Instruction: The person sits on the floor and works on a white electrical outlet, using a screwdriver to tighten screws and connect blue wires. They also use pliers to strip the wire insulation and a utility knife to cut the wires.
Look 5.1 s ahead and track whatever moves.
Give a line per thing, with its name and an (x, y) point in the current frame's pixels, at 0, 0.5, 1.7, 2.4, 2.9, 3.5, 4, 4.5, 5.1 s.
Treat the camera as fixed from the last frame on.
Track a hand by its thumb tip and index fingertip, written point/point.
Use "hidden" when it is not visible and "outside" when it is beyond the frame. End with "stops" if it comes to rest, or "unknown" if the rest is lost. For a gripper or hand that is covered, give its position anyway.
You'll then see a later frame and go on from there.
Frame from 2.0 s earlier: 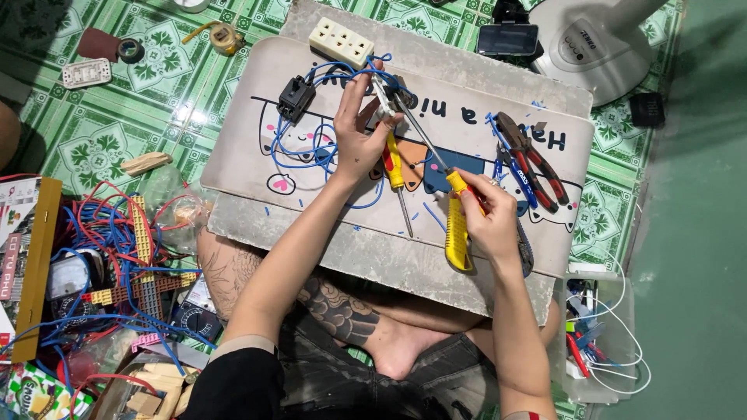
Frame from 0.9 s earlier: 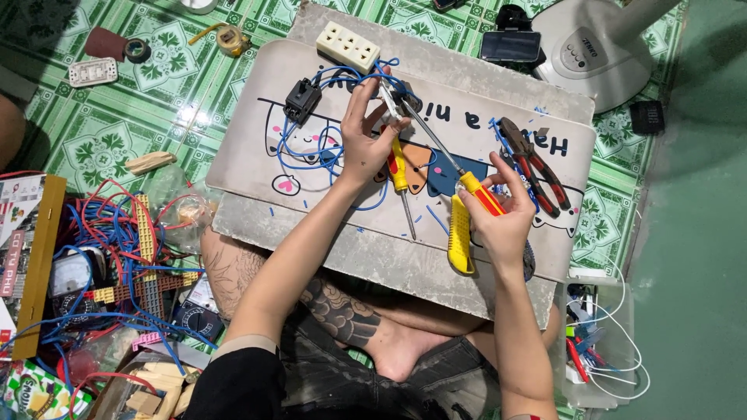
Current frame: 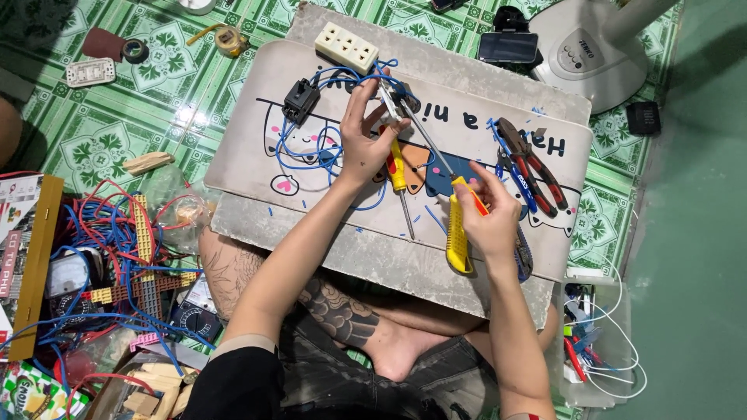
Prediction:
white electrical outlet: (390, 103) (393, 102) (451, 161) (443, 162) (445, 165) (445, 164) (434, 132) (428, 120) (425, 116)
long screwdriver with yellow and red handle: (447, 168) (454, 166) (464, 150) (471, 161) (469, 163) (475, 171) (468, 172) (470, 171) (500, 154)
looped blue wires: (327, 134) (327, 133) (363, 121) (354, 127) (353, 126) (351, 127) (345, 125) stops
left hand: (398, 118)/(378, 80) (403, 118)/(380, 79) (452, 176)/(475, 138) (453, 190)/(463, 125) (448, 181)/(457, 116) (449, 178)/(455, 117) (434, 139)/(421, 91) (436, 147)/(412, 85) (432, 137)/(406, 86)
right hand: (458, 188)/(470, 163) (459, 185)/(472, 166) (445, 180)/(451, 172) (464, 179)/(467, 176) (468, 183)/(464, 183) (468, 184)/(471, 188) (457, 181)/(469, 190) (444, 197)/(470, 199) (501, 180)/(506, 168)

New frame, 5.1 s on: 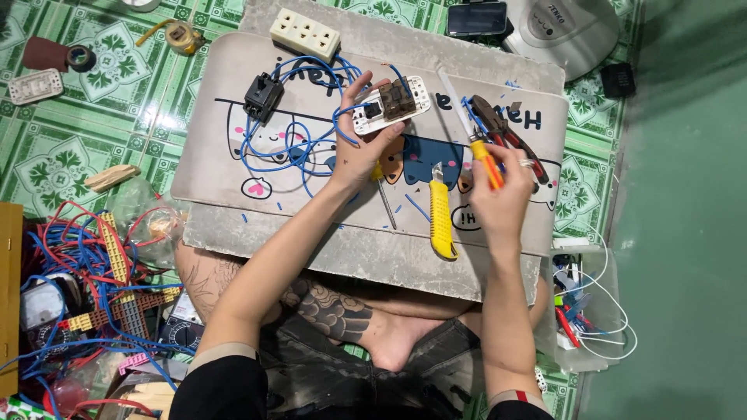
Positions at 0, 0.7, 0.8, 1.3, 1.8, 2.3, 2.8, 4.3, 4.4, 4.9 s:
white electrical outlet: (391, 105) (377, 100) (377, 99) (380, 101) (378, 101) (380, 103) (382, 104) (374, 100) (376, 102) (368, 104)
long screwdriver with yellow and red handle: (473, 136) (468, 153) (468, 155) (465, 163) (461, 163) (456, 166) (464, 166) (459, 163) (464, 159) (467, 156)
looped blue wires: (306, 120) (299, 123) (300, 122) (300, 124) (299, 124) (299, 126) (297, 125) (296, 122) (298, 124) (291, 128)
left hand: (400, 126)/(368, 74) (390, 115)/(360, 83) (391, 114)/(363, 83) (387, 113)/(357, 81) (388, 113)/(360, 83) (387, 113)/(363, 88) (382, 115)/(369, 94) (379, 114)/(364, 93) (380, 113)/(364, 93) (379, 110)/(358, 85)
right hand: (476, 163)/(481, 150) (490, 177)/(486, 157) (490, 181)/(486, 159) (485, 187)/(482, 165) (479, 188)/(474, 167) (472, 191)/(461, 177) (474, 189)/(473, 173) (488, 177)/(494, 153) (480, 179)/(510, 149) (491, 176)/(523, 148)

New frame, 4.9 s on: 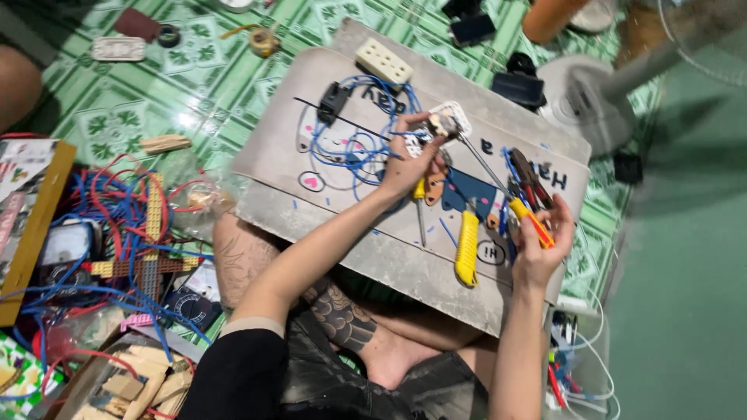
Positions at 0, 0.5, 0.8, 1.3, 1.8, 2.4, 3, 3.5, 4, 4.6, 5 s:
white electrical outlet: (435, 128) (436, 127) (435, 126) (438, 125) (440, 127) (438, 126) (439, 122) (434, 119) (435, 122) (436, 122) (459, 151)
long screwdriver with yellow and red handle: (507, 194) (505, 190) (505, 188) (507, 189) (499, 195) (494, 201) (501, 194) (493, 192) (493, 196) (523, 192) (486, 196)
left hand: (444, 135)/(431, 111) (441, 136)/(431, 112) (441, 136)/(431, 114) (440, 134)/(432, 111) (444, 135)/(436, 114) (443, 131)/(434, 113) (444, 129)/(431, 109) (438, 126)/(426, 107) (441, 128)/(427, 107) (446, 134)/(433, 106) (468, 162)/(467, 128)
right hand: (526, 215)/(558, 198) (540, 218)/(552, 195) (545, 214)/(567, 195) (539, 214)/(570, 195) (539, 216)/(546, 194) (505, 224)/(519, 222) (506, 216)/(528, 204) (509, 210)/(504, 204) (504, 219)/(517, 196) (521, 218)/(534, 207) (485, 192)/(497, 180)

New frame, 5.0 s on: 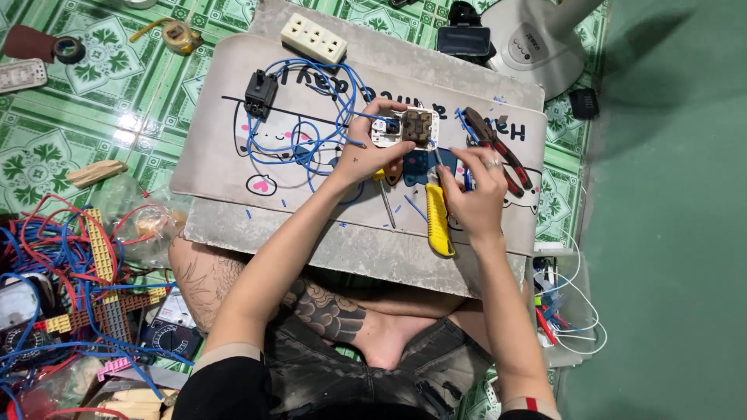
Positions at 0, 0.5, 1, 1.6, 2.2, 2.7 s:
white electrical outlet: (405, 128) (406, 138) (410, 144) (424, 146) (404, 158) (409, 159)
long screwdriver with yellow and red handle: (442, 169) (440, 175) (445, 165) (444, 151) hidden hidden
looped blue wires: (307, 119) (307, 118) (316, 117) (324, 122) (306, 134) (310, 136)
left hand: (416, 138)/(409, 101) (411, 152)/(413, 111) (406, 161)/(415, 111) (401, 167)/(382, 119) (330, 187)/(344, 190) (342, 195)/(352, 214)
right hand: (441, 165)/(450, 150) (445, 143)/(448, 146) (417, 180)/(432, 133) (423, 165)/(442, 133) (405, 177)/(418, 145) (409, 175)/(421, 144)

